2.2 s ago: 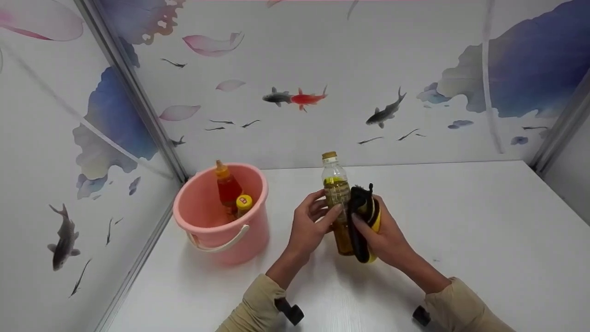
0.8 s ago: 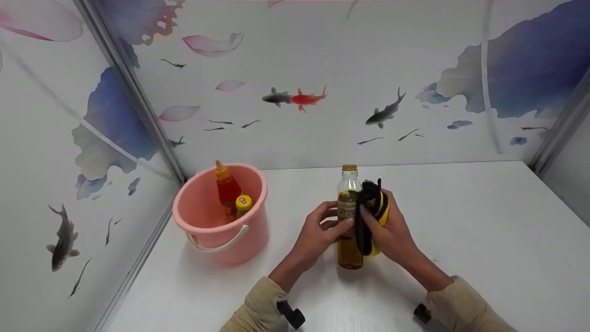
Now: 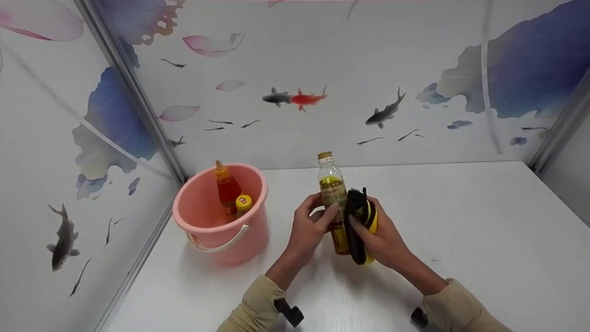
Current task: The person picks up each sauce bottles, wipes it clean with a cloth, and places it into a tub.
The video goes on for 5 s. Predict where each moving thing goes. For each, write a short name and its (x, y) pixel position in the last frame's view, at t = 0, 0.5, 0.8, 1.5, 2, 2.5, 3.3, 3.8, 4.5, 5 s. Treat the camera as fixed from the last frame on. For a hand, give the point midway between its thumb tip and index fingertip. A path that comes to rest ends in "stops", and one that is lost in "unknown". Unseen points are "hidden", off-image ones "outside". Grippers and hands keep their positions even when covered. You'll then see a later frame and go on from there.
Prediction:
clear bottle of yellow oil with gold cap: (335, 204) (340, 208) (343, 211) (354, 222) (347, 214) (340, 208) (349, 216) (353, 219) (341, 207) (343, 209)
black and yellow cloth: (360, 226) (363, 226) (367, 223) (374, 218) (368, 220) (365, 223) (369, 221) (374, 218) (365, 223) (366, 225)
left hand: (340, 200) (343, 203) (348, 206) (360, 219) (351, 209) (342, 202) (352, 212) (355, 214) (345, 203) (344, 206)
right hand: (354, 209) (356, 208) (360, 205) (368, 198) (363, 202) (358, 206) (363, 202) (368, 200) (359, 205) (359, 207)

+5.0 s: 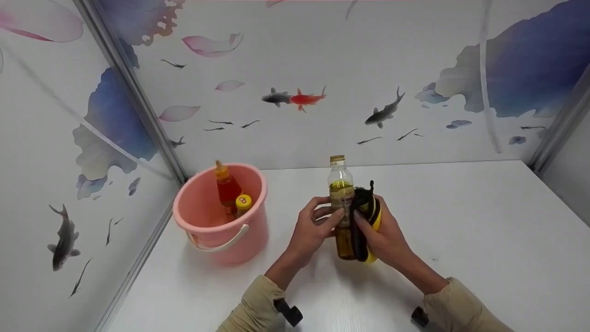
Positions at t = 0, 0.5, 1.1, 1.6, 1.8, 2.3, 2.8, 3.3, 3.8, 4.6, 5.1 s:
clear bottle of yellow oil with gold cap: (343, 208) (350, 219) (352, 220) (342, 208) (337, 204) (344, 211) (353, 222) (346, 215) (337, 206) (352, 220) (349, 217)
left hand: (344, 205) (354, 216) (356, 216) (345, 204) (340, 201) (345, 207) (357, 218) (349, 208) (340, 201) (357, 217) (354, 212)
right hand: (359, 206) (365, 201) (367, 200) (359, 205) (356, 209) (359, 206) (368, 199) (362, 203) (355, 209) (368, 199) (366, 200)

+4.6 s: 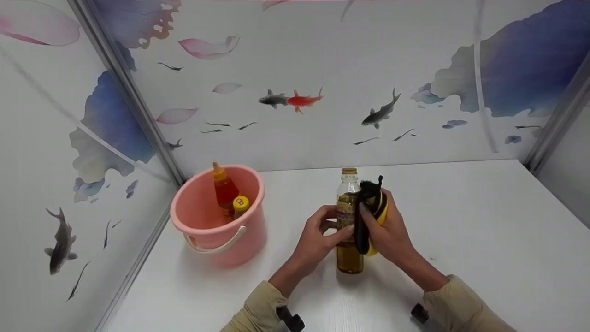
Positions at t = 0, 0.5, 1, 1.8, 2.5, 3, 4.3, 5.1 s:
clear bottle of yellow oil with gold cap: (349, 220) (346, 217) (336, 206) (344, 218) (348, 220) (334, 206) (348, 224) (331, 203)
black and yellow cloth: (371, 218) (368, 219) (360, 225) (365, 222) (368, 218) (358, 226) (368, 220) (360, 228)
left hand: (354, 217) (351, 212) (339, 203) (348, 211) (352, 215) (336, 200) (355, 221) (332, 199)
right hand: (365, 199) (362, 200) (354, 208) (358, 203) (362, 200) (352, 210) (362, 202) (350, 211)

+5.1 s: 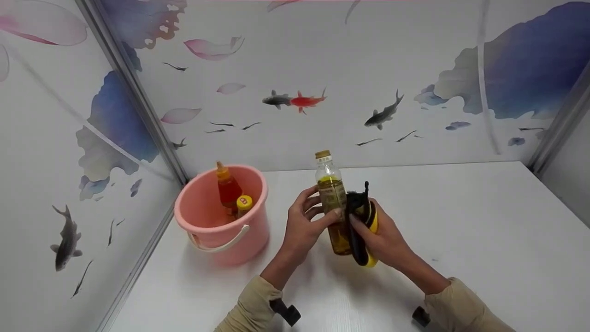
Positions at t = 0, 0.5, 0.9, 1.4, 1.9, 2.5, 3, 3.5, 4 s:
clear bottle of yellow oil with gold cap: (334, 203) (346, 215) (350, 221) (342, 208) (302, 175) (243, 156) (237, 164) (244, 178) (246, 184)
black and yellow cloth: (362, 228) (368, 223) (372, 220) (366, 224) (355, 234) (360, 233) (375, 229) (378, 229) (381, 228)
left hand: (335, 199) (350, 211) (356, 216) (346, 203) (306, 175) (248, 156) (242, 161) (247, 167) (251, 169)
right hand: (353, 211) (362, 205) (366, 202) (358, 208) (350, 218) (354, 217) (368, 213) (371, 213) (375, 212)

